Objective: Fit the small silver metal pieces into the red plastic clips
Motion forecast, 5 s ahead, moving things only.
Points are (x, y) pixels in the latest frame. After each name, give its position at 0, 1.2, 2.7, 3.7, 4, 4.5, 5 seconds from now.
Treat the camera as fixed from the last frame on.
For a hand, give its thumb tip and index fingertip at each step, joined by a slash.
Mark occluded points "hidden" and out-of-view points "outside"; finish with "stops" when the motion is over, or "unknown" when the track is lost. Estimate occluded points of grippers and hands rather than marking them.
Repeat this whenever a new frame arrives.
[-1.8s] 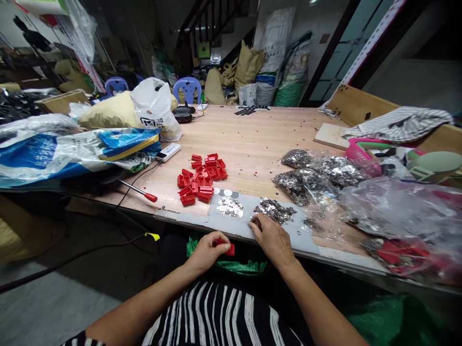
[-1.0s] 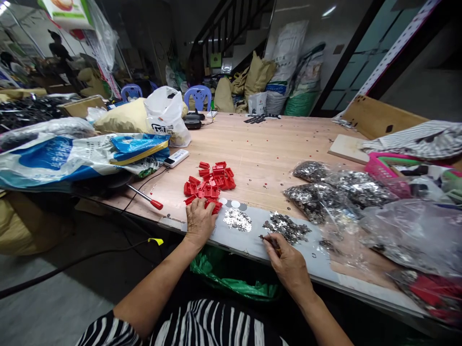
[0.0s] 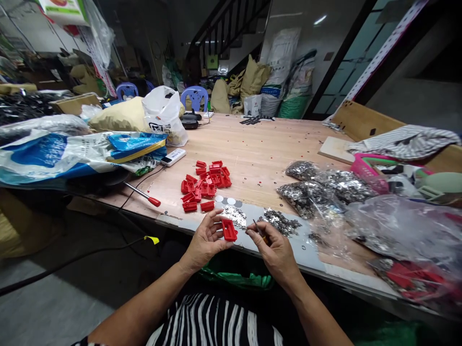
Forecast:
red plastic clip: (229, 231) (229, 237) (232, 254) (224, 244) (219, 238) (221, 237) (226, 239)
small yellow-handled screwdriver: (260, 230) (255, 245) (250, 246) (251, 231) (243, 224) (244, 235) (247, 245)
left hand: (233, 244)/(223, 211) (233, 250)/(234, 228) (233, 256)/(240, 249) (229, 254)/(221, 239) (224, 247)/(218, 230) (226, 239)/(223, 223) (229, 237)/(229, 222)
right hand: (248, 231)/(248, 231) (245, 244)/(244, 245) (238, 250)/(245, 248) (243, 231)/(242, 230) (239, 225)/(238, 226) (236, 235)/(237, 240) (237, 247)/(234, 247)

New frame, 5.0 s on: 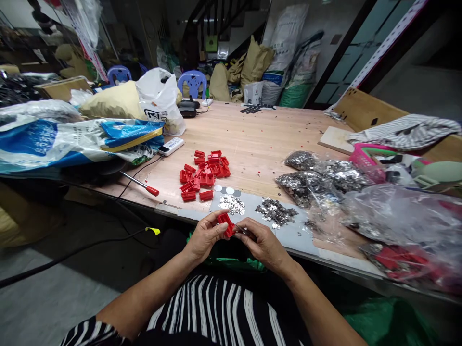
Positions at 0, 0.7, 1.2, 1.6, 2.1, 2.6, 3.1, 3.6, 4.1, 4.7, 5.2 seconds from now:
red plastic clip: (226, 226) (227, 222) (229, 222) (229, 222) (228, 226) (230, 230) (229, 231) (233, 237) hidden hidden hidden
small yellow-handled screwdriver: (245, 232) (245, 227) (239, 231) (236, 229) (247, 236) (244, 234) (243, 235) (267, 232) (286, 230) (294, 233) (290, 233)
left hand: (228, 225)/(229, 211) (233, 230)/(233, 217) (232, 229)/(235, 216) (234, 230)/(235, 218) (226, 220)/(224, 224) (226, 220)/(228, 224) (225, 223)/(228, 226) (230, 230)/(227, 236) (232, 261)/(238, 251) (217, 220)/(218, 216) (201, 196)/(202, 189)
right hand: (236, 233)/(233, 234) (245, 229)/(239, 223) (243, 231)/(238, 230) (240, 231)/(235, 230) (244, 234)/(237, 218) (242, 234)/(233, 223) (240, 237)/(231, 226) (244, 232)/(234, 231) (283, 229)/(280, 227) (289, 232)/(284, 229) (281, 229)/(280, 230)

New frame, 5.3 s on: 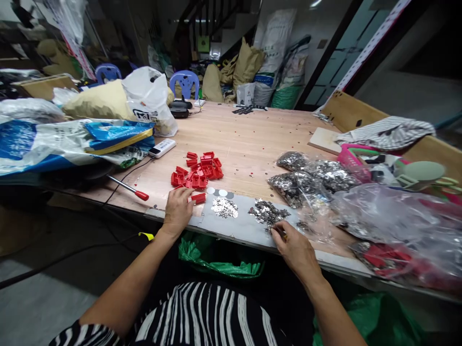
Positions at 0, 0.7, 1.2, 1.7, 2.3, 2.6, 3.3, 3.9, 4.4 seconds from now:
red plastic clip: (199, 198) (204, 200) (219, 221) (225, 228) (227, 232) (227, 232) (229, 235) (229, 235) (230, 243)
small yellow-handled screwdriver: (281, 232) (280, 232) (273, 226) (262, 227) (243, 233) (245, 236) (247, 237) (254, 233) (244, 238)
left hand: (193, 199)/(195, 190) (205, 203)/(204, 201) (219, 225)/(218, 213) (227, 232)/(229, 216) (232, 237)/(234, 220) (230, 237)/(233, 221) (232, 238)/(237, 225) (230, 238)/(232, 228) (235, 250)/(233, 239)
right hand: (274, 230)/(274, 231) (274, 230)/(271, 229) (268, 225)/(267, 225) (252, 225)/(251, 224) (240, 230)/(236, 229) (239, 234)/(236, 236) (240, 236)/(238, 240) (243, 233)/(243, 233) (236, 243)/(239, 240)

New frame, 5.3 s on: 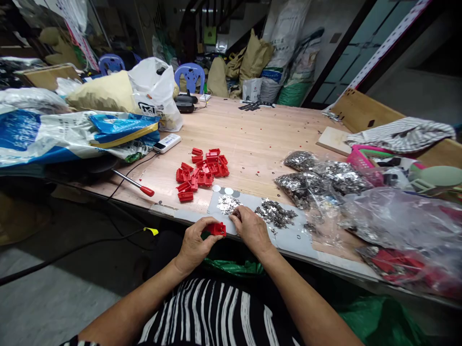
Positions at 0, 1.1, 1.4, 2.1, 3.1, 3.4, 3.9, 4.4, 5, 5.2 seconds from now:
red plastic clip: (216, 229) (229, 227) (230, 227) (222, 222) (222, 222) (220, 222) (233, 226) (230, 225) (228, 226) (231, 232)
small yellow-handled screwdriver: (238, 214) (247, 227) (250, 226) (242, 230) (234, 227) (245, 228) hidden hidden hidden hidden
left hand: (221, 235)/(219, 224) (235, 236)/(234, 219) (234, 233)/(232, 216) (226, 228)/(231, 214) (226, 229)/(230, 217) (228, 229)/(225, 217) (229, 219)/(225, 223) (227, 218)/(231, 219) (225, 218)/(230, 219) (228, 222)/(231, 224)
right hand: (233, 215)/(234, 216) (235, 228)/(240, 227) (238, 227)/(242, 228) (239, 232)/(234, 227) (235, 229)/(230, 227) (244, 230)/(238, 227) unknown

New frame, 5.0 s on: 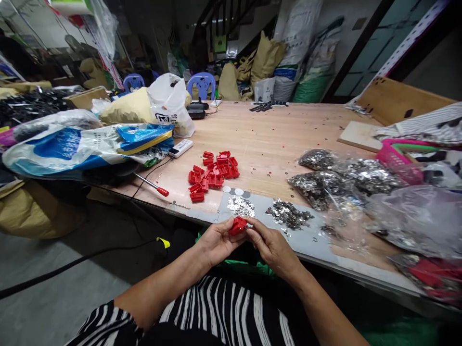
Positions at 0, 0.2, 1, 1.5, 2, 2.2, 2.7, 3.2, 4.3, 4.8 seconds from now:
red plastic clip: (197, 196) (197, 196) (197, 196) (198, 199) (219, 209) (226, 216) (235, 224) (239, 233) (241, 238) (245, 244)
small yellow-handled screwdriver: hidden hidden (298, 238) (296, 235) (270, 228) (262, 222) (259, 229) (261, 230) (266, 230) (264, 234)
left hand: (234, 218)/(239, 218) (238, 222)/(241, 224) (232, 233)/(235, 230) (202, 203)/(201, 197) (222, 214)/(218, 199) (226, 220)/(227, 206) (243, 232)/(237, 215) (235, 226)/(245, 226) (240, 229)/(248, 219) (247, 233)/(254, 226)
right hand: (249, 230)/(239, 219) (250, 228)/(239, 224) (291, 235)/(290, 235) (282, 229)/(284, 230) (257, 225)/(256, 225) (251, 222)/(251, 222) (248, 226)/(246, 227) (252, 226)/(247, 225) (253, 229)/(254, 230) (251, 237)/(257, 236)

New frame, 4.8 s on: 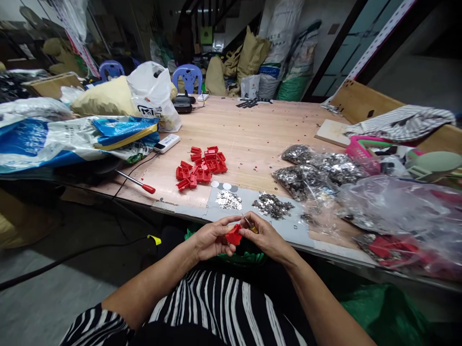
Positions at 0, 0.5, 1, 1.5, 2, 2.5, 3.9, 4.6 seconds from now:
red plastic clip: (233, 235) (237, 232) (237, 242) (218, 219) (213, 214) (215, 216) (225, 219) (225, 217)
small yellow-handled screwdriver: (250, 225) (256, 229) (256, 237) (246, 211) (238, 207) (239, 206) (247, 222) (236, 224)
left hand: (235, 225)/(241, 218) (238, 239)/(243, 228) (237, 246)/(243, 235) (220, 225)/(220, 213) (214, 220)/(211, 211) (217, 222)/(214, 211) (231, 227)/(229, 208) (229, 224)/(234, 209)
right hand: (239, 228)/(244, 227) (243, 231)/(246, 225) (244, 240)/(243, 233) (235, 213)/(235, 211) (234, 207)/(233, 209) (236, 208)/(232, 209) (239, 224)/(236, 217) (239, 226)/(233, 225)

